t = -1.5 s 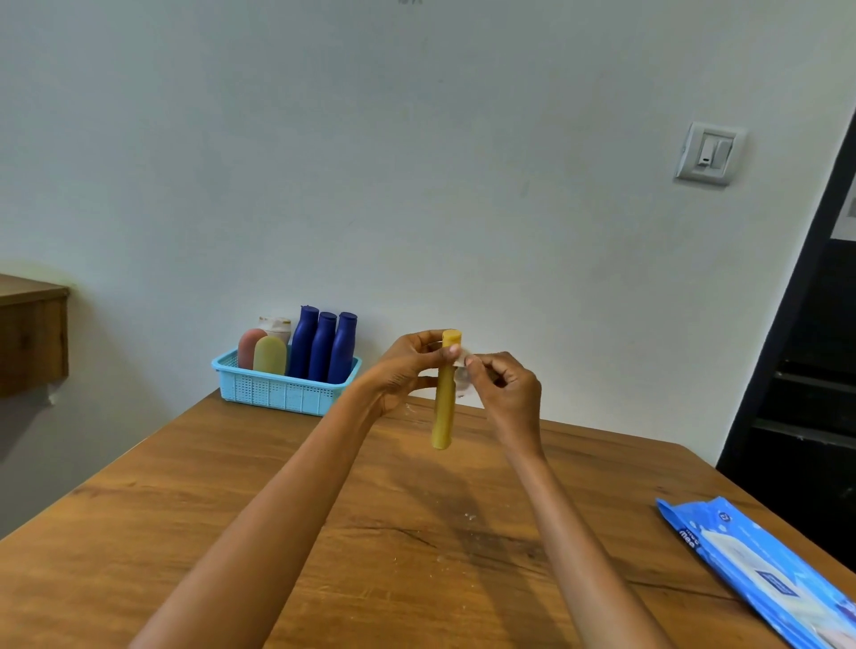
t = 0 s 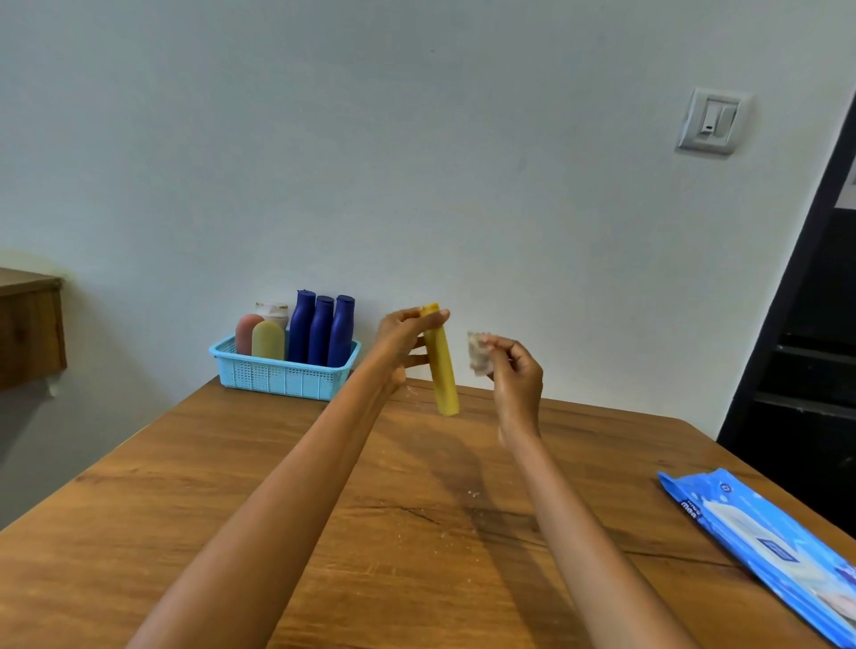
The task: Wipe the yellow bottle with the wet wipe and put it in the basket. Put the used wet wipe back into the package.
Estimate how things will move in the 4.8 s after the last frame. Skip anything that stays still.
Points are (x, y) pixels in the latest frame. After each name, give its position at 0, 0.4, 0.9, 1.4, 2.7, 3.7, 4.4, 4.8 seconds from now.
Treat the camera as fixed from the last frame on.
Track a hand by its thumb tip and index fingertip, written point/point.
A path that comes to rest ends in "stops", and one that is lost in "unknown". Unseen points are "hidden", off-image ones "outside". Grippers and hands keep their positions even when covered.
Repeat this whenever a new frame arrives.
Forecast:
yellow bottle: (440, 360) (435, 357) (442, 345) (459, 366) (312, 302) (299, 335) stops
crumpled white wet wipe: (479, 353) (457, 374) (455, 389) (475, 353) (367, 317) (335, 334) (360, 336) (475, 384)
left hand: (448, 313)/(437, 313) (440, 313)/(444, 310) (457, 316)/(438, 291) (472, 332)/(456, 313) (326, 269)/(314, 250) (308, 327)/(310, 295) (357, 342)/(352, 329) (482, 384)/(477, 377)
right hand: (490, 345)/(482, 340) (463, 363)/(449, 366) (453, 397)/(447, 396) (483, 348)/(473, 339) (367, 304)/(367, 309) (334, 327)/(335, 326) (363, 338)/(369, 332) (482, 368)/(478, 369)

